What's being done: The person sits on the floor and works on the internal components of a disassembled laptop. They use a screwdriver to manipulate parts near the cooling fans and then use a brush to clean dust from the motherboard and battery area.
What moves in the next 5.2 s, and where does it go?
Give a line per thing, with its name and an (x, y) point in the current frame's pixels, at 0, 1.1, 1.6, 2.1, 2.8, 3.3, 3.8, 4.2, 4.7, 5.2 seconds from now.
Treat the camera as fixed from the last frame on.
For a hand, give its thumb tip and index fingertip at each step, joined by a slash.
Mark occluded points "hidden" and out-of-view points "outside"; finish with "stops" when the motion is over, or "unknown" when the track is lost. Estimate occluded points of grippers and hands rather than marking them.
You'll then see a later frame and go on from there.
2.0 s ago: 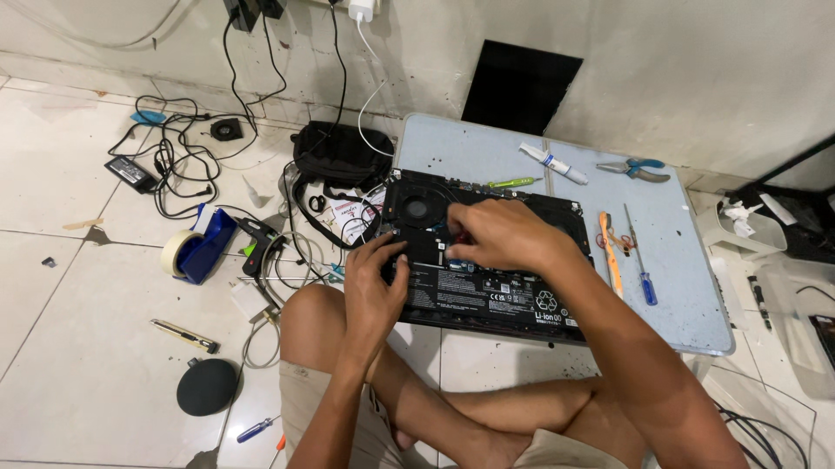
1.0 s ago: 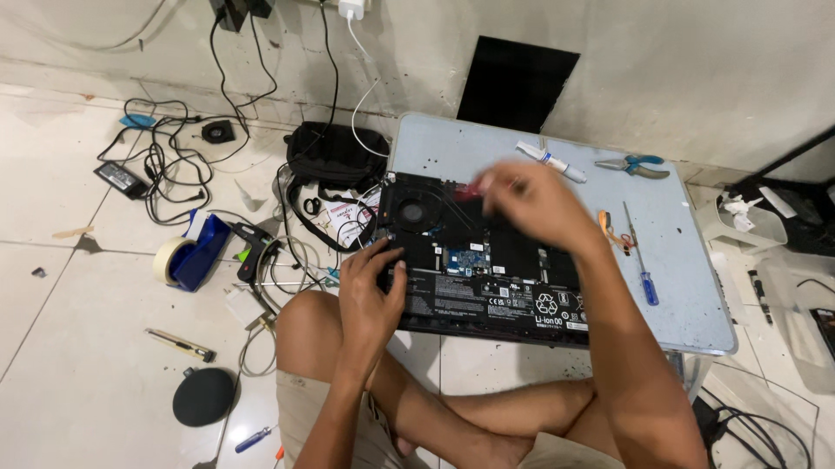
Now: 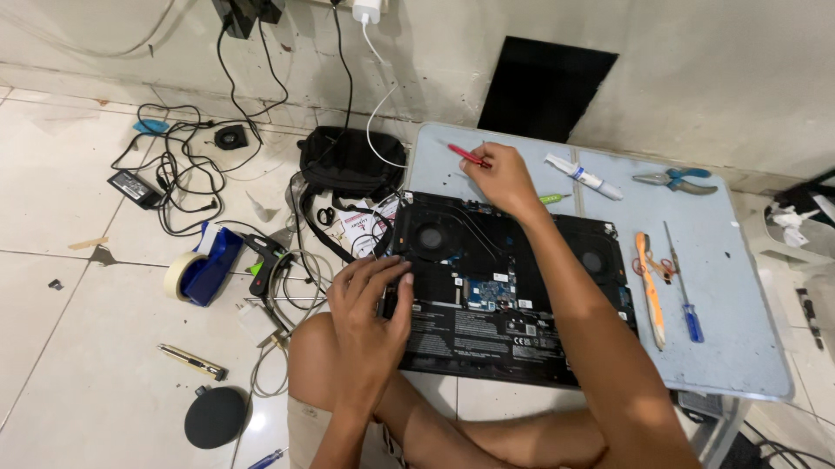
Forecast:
red precision screwdriver: (466, 155) (526, 355) (531, 363) (535, 367) (518, 351) (498, 327) (418, 280) (409, 280) (401, 278) (401, 277)
left hand: (406, 277)/(408, 266) (495, 335)/(503, 338) (498, 340)/(504, 340) (488, 341)/(494, 339) (456, 320)/(464, 319) (395, 309)/(410, 294) (359, 310)/(373, 271) (357, 310)/(369, 270) (359, 317)/(376, 281) (363, 308)/(385, 286)
right hand: (461, 162)/(466, 168) (540, 370)/(523, 367) (543, 377)/(527, 368) (535, 379)/(531, 360) (525, 357)/(521, 347) (500, 330)/(498, 320) (423, 283)/(422, 274) (412, 280)/(413, 271) (405, 279)/(407, 273) (402, 279)/(405, 274)

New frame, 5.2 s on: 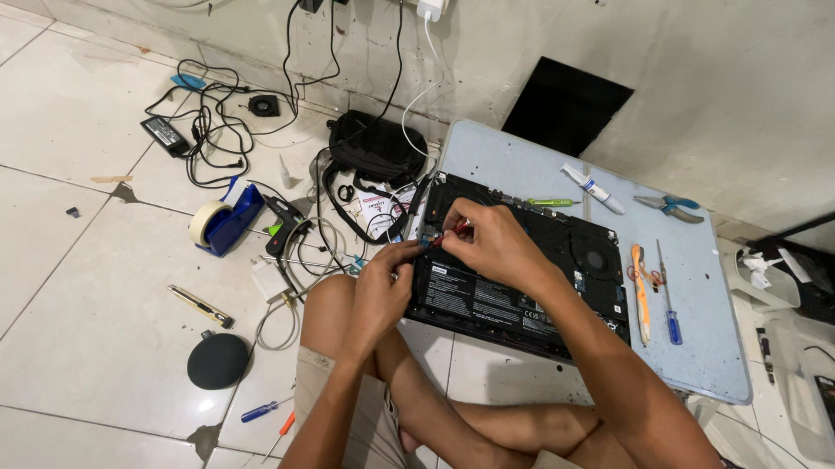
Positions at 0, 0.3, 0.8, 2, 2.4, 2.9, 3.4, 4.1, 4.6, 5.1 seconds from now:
red precision screwdriver: (445, 236) (443, 234) (442, 231) hidden hidden hidden hidden (464, 218) (582, 260) (548, 268)
left hand: (402, 263)/(423, 247) (403, 264)/(422, 248) (403, 261)/(422, 250) (401, 259)/(417, 245) (403, 258)/(420, 243) (402, 261)/(420, 243) (402, 259)/(411, 234) (409, 258)/(420, 237) (414, 259)/(423, 241) (441, 255)/(423, 239)
right hand: (447, 237)/(449, 234) (444, 238)/(446, 236) (436, 236)/(440, 232) (432, 232)/(446, 235) (430, 232)/(451, 240) (433, 238)/(438, 235) (430, 235)/(441, 239) (477, 217)/(467, 214) (583, 277)/(580, 258) (555, 283)/(545, 267)

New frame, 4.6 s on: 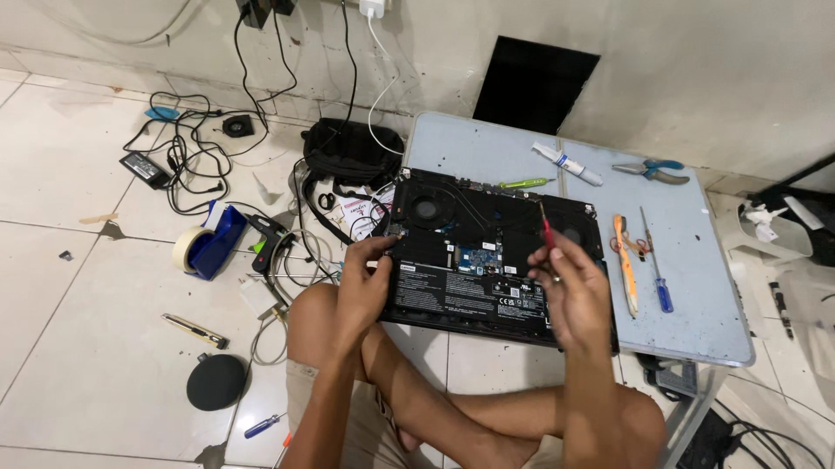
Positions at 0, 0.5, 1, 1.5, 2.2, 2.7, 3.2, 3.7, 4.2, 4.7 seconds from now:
red precision screwdriver: (549, 238) (518, 251) (521, 174) (450, 146) (585, 290) (589, 344) (579, 364) (577, 367) (592, 361) (599, 358)
left hand: (383, 260)/(391, 240) (408, 252)/(391, 239) (408, 251)/(394, 239) (407, 248)/(398, 236) (556, 289)/(559, 273) (571, 332)/(569, 332) (564, 332)/(564, 332) (559, 333)/(560, 332) (557, 327)/(557, 329) (561, 324)/(560, 326)
right hand: (552, 256)/(548, 237) (526, 266)/(515, 251) (497, 182)/(497, 173) (447, 158)/(446, 150) (562, 287)/(555, 296) (590, 357)/(573, 345) (582, 374)/(570, 349) (583, 374)/(576, 365) (595, 370)/(587, 351) (599, 366)/(598, 344)

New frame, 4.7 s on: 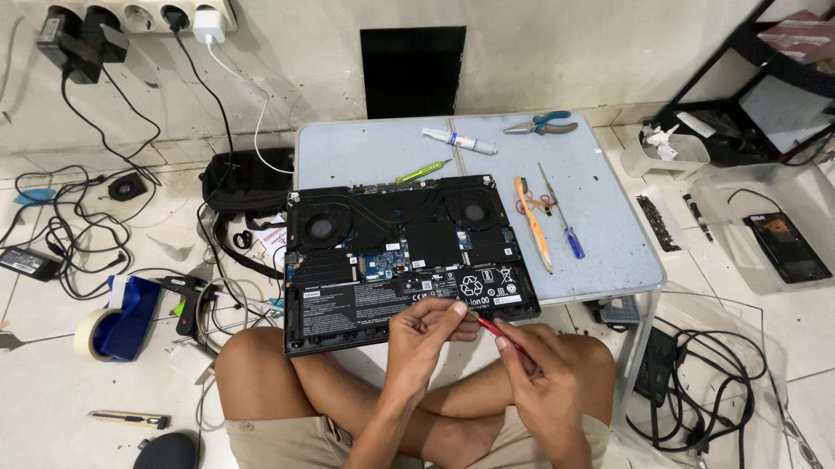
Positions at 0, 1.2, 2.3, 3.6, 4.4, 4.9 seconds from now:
red precision screwdriver: (500, 334) (525, 303) (502, 261) hidden hidden hidden
left hand: (463, 308)/(465, 310) (480, 282)/(491, 281) (460, 304)/(451, 289) (459, 305)/(450, 290) (458, 304)/(449, 290) (464, 310)/(451, 290)
right hand: (501, 341)/(497, 320) (538, 310)/(536, 304) (507, 263)/(503, 257) (467, 245)/(482, 244) (470, 249)/(475, 239) (462, 252)/(486, 249)

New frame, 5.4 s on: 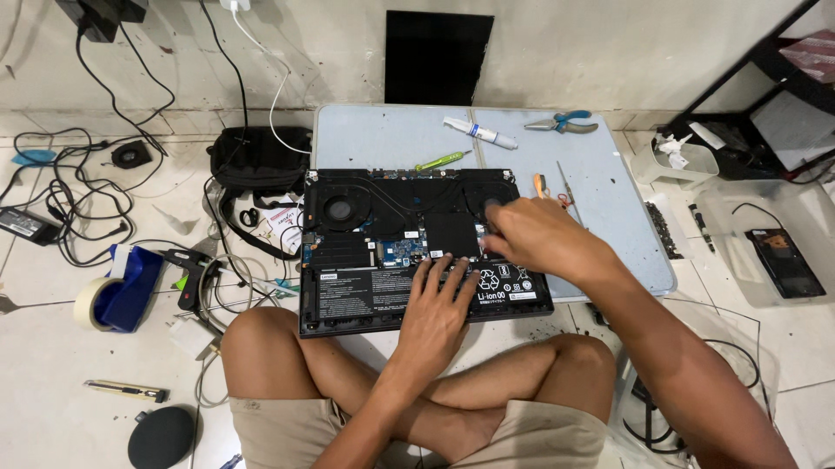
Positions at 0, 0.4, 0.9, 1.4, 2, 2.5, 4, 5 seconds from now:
red precision screwdriver: hidden hidden hidden hidden hidden hidden (353, 141) (491, 229)
left hand: (463, 325)/(476, 274) (464, 324)/(478, 274) (464, 324)/(478, 273) (465, 326)/(480, 275) (466, 325)/(481, 275) (465, 326)/(481, 276) (346, 276)/(317, 255) (472, 245)/(466, 228)
right hand: (491, 241)/(501, 234) (486, 237)/(507, 236) (490, 246)/(499, 240) (488, 239)/(507, 242) (488, 246)/(499, 240) (491, 245)/(501, 242) (352, 152)/(351, 156) (469, 243)/(474, 250)

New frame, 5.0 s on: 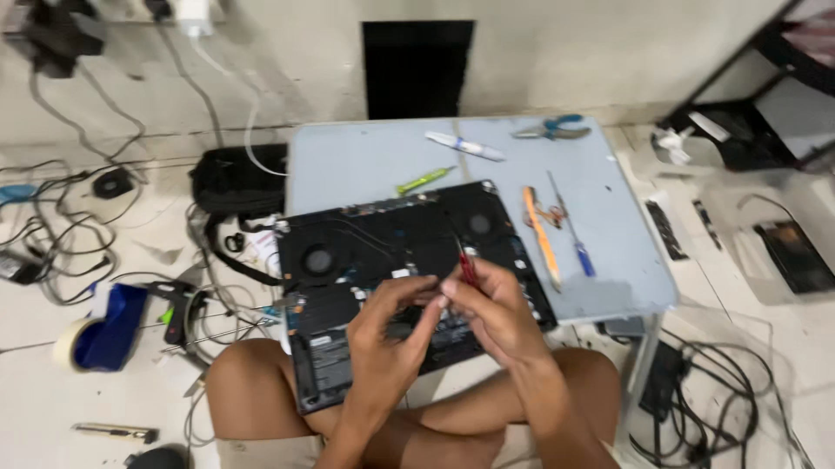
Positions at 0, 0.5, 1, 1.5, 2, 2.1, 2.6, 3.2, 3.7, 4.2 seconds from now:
red precision screwdriver: (467, 268) (518, 327) (507, 336) (547, 331) (579, 304) (589, 294) (577, 251) (543, 232) (539, 230) (523, 224)
left hand: (442, 299)/(435, 280) (496, 324)/(498, 321) (480, 314)/(481, 310) (503, 308)/(506, 302) (537, 287)/(534, 266) (534, 295)/(527, 258) (537, 299)/(521, 269) (532, 296)/(520, 263) stops
right hand: (445, 284)/(451, 291) (525, 343)/(507, 339) (518, 343)/(505, 340) (554, 340)/(550, 327) (590, 315)/(583, 308) (599, 306)/(597, 299) (579, 252)/(578, 247) (552, 235)/(545, 233) (547, 234)/(541, 236) (532, 225)/(533, 229)

